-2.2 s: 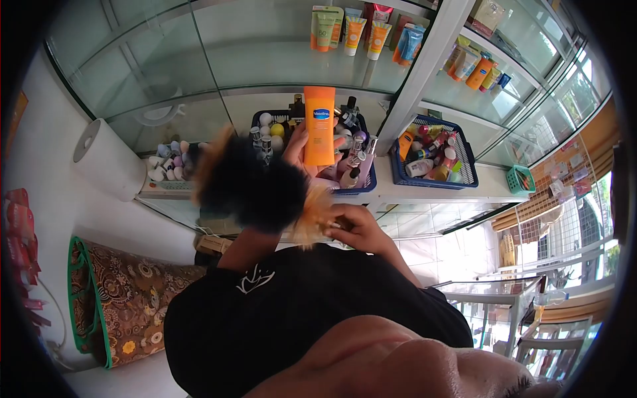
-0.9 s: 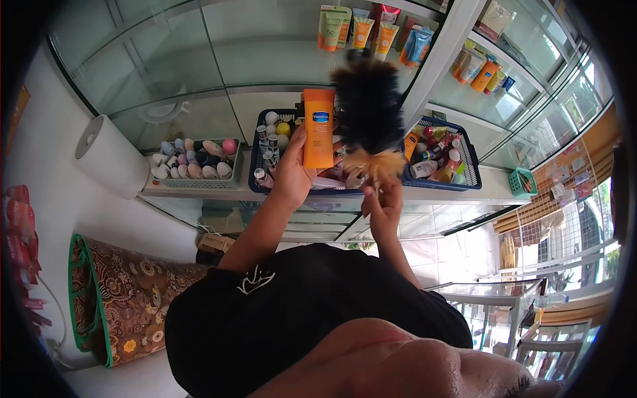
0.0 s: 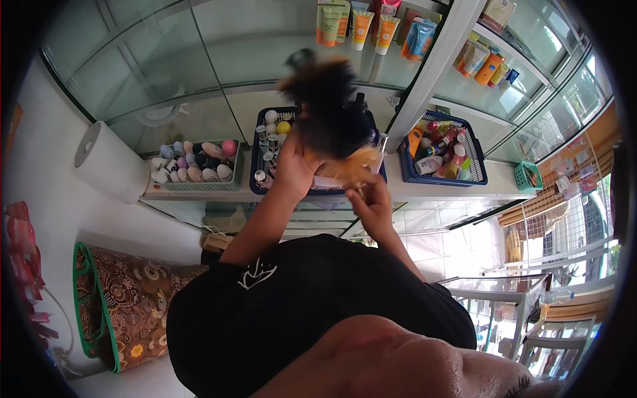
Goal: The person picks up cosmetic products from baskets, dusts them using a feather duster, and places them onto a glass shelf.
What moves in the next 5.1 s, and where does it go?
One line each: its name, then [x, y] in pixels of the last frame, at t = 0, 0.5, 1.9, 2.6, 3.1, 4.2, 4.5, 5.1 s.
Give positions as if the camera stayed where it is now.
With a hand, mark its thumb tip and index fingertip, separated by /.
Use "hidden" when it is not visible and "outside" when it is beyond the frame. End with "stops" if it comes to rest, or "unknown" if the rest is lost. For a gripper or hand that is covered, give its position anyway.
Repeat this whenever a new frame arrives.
black and tan feather duster: [331, 119] [355, 97] [341, 127] [311, 148] [246, 223] [366, 127] [278, 170] [302, 149]
orange Vaseline lotion bottle: [317, 118] [312, 108] [287, 144] [291, 144] [293, 144] [296, 143] [301, 131] [308, 135]
left hand: [296, 126]/[312, 112] [295, 114]/[315, 102] [263, 151]/[287, 134] [271, 144]/[294, 130] [281, 140]/[306, 136] [282, 141]/[304, 130] [301, 138]/[311, 127] [290, 133]/[309, 123]
right hand: [349, 196]/[356, 174] [364, 170]/[374, 150] [347, 207]/[358, 186] [340, 223]/[344, 202] [314, 254]/[310, 239] [353, 202]/[366, 189] [324, 231]/[326, 211] [335, 222]/[340, 203]

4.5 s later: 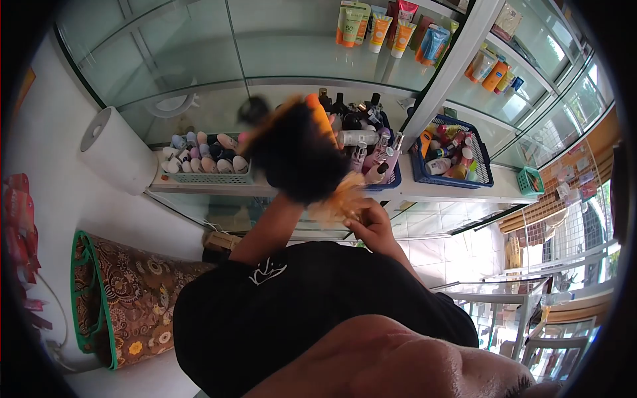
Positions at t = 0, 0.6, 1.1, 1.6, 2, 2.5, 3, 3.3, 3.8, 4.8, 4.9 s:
black and tan feather duster: [302, 161] [327, 141] [396, 115] [317, 149] [361, 110] [391, 101] [338, 116] [351, 110] [391, 104] [310, 164] [305, 170]
orange Vaseline lotion bottle: [322, 125] [332, 128] [342, 132] [332, 111] [327, 127] [333, 115] [330, 124] [328, 130] [334, 120] stops
left hand: [323, 131]/[331, 123] [317, 124]/[333, 116] [331, 122]/[346, 113] [343, 125]/[342, 105] [320, 111]/[337, 109] [319, 115]/[336, 108] [313, 119]/[331, 112] [324, 120]/[338, 108] [321, 119]/[338, 112] [316, 121]/[333, 116] [315, 120]/[334, 118]
right hand: [345, 223]/[348, 203] [357, 214]/[363, 195] [391, 193]/[400, 177] [367, 207]/[369, 189] [377, 186]/[384, 169] [391, 171]/[398, 158] [370, 189]/[375, 174] [371, 187]/[376, 170] [392, 179]/[399, 163] [370, 219]/[371, 199] [370, 220]/[368, 202]

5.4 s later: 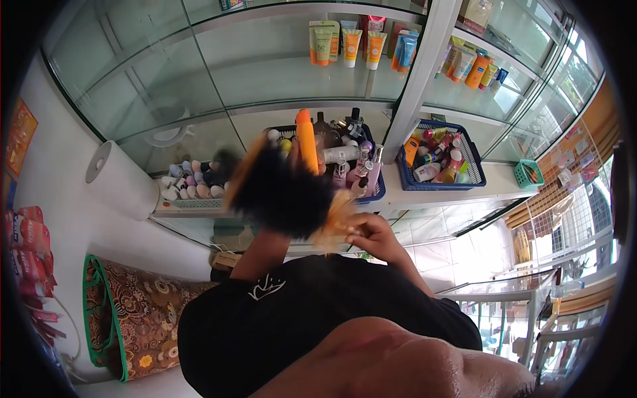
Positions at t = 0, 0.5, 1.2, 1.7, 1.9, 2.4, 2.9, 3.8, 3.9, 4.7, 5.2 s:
black and tan feather duster: [284, 196] [379, 127] [352, 136] [381, 126] [376, 126] [386, 124] [320, 155] [368, 132] [393, 128] [401, 144] [401, 139]
orange Vaseline lotion bottle: [308, 144] [313, 154] [312, 151] [309, 141] [323, 139] [325, 142] [320, 143] [313, 146] [301, 137] [286, 43] [296, 37]
left hand: [293, 144]/[315, 140] [299, 147]/[319, 148] [296, 146]/[311, 146] [310, 148]/[304, 135] [318, 151]/[307, 137] [313, 153]/[307, 138] [312, 153]/[303, 138] [294, 139]/[314, 136] [291, 125]/[308, 125] [288, 45]/[278, 41] [297, 39]/[291, 35]
right hand: [349, 238]/[346, 222] [384, 202]/[391, 183] [372, 212]/[376, 191] [384, 200]/[391, 183] [381, 209]/[388, 190] [388, 203]/[395, 186] [371, 225]/[371, 207] [385, 207]/[390, 193] [396, 202]/[403, 187] [402, 210]/[409, 199] [403, 202]/[410, 191]

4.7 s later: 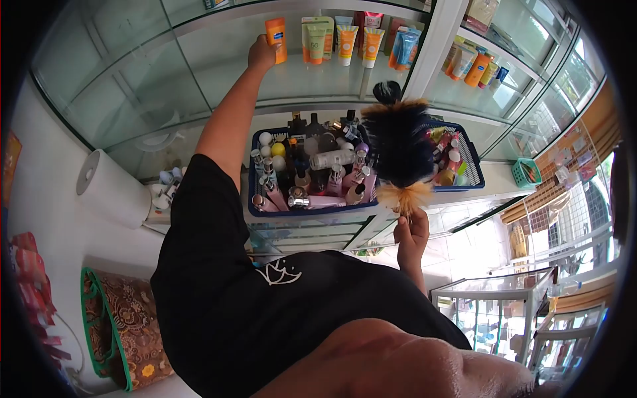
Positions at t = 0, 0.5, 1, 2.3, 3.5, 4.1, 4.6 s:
black and tan feather duster: [400, 149] [399, 143] [399, 147] [493, 154] [505, 150] [476, 137] [372, 143]
orange Vaseline lotion bottle: [277, 41] [288, 33] stops
yellow tube with pink cap: hidden hidden hidden hidden [449, 138] [434, 153] hidden
left hand: [279, 43]/[268, 39] [289, 37]/[282, 32] [287, 36]/[281, 31] [458, 158]/[453, 161] [442, 147]/[440, 139] [423, 150]/[448, 149] [353, 158]/[353, 144]
right hand: [400, 219]/[408, 207] [401, 210]/[409, 198] [400, 213]/[408, 201] [482, 206]/[482, 200] [499, 196]/[499, 193] [474, 194]/[476, 186] [392, 215]/[395, 198]

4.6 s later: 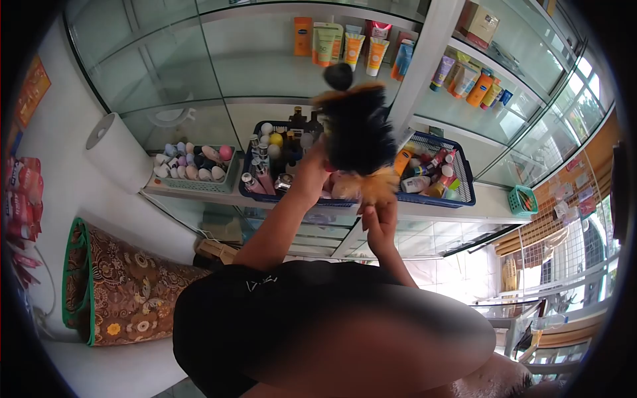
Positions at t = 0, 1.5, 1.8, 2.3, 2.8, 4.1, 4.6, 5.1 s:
black and tan feather duster: [356, 136] [251, 195] [349, 130] [259, 168] [292, 149] [343, 139] [276, 162] [244, 195]
yellow tube with pink cap: hidden [285, 142] [283, 142] [283, 136] hidden [266, 160] [272, 150] [279, 140]
left hand: [335, 146]/[338, 135] [271, 143]/[293, 135] [269, 138]/[296, 136] [278, 141]/[295, 134] [262, 139]/[284, 132] [253, 151]/[275, 154] [256, 146]/[273, 136] [274, 143]/[286, 128]
right hand: [368, 208]/[373, 192] [302, 241]/[295, 224] [341, 202]/[346, 187] [306, 222]/[300, 207] [311, 219]/[313, 204] [337, 208]/[345, 199] [307, 225]/[312, 208] [298, 234]/[294, 219]

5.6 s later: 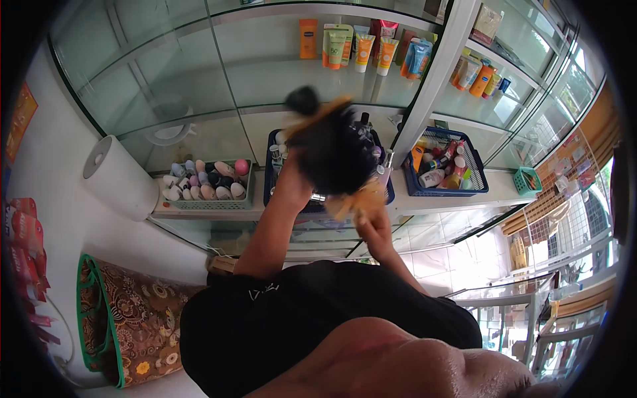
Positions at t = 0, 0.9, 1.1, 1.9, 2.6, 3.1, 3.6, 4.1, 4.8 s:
black and tan feather duster: [333, 154] [304, 179] [334, 150] [369, 138] [378, 138] [260, 224] [406, 135] [388, 137] [385, 137]
yellow tube with pink cap: [310, 141] [309, 127] [307, 132] [297, 157] [297, 157] [303, 155] [301, 156] [297, 149] [304, 148]
left hand: [302, 139]/[312, 130] [304, 140]/[315, 134] [302, 142]/[314, 132] [286, 149]/[305, 140] [302, 153]/[302, 144] [311, 154]/[305, 144] [302, 151]/[304, 142] [293, 141]/[309, 131] [299, 142]/[298, 123]
right hand: [360, 219]/[361, 200] [351, 226]/[348, 211] [365, 212]/[365, 195] [376, 210]/[378, 198] [378, 209]/[381, 196] [328, 249]/[322, 237] [396, 205]/[400, 194] [388, 207]/[390, 197] [386, 205]/[389, 194]

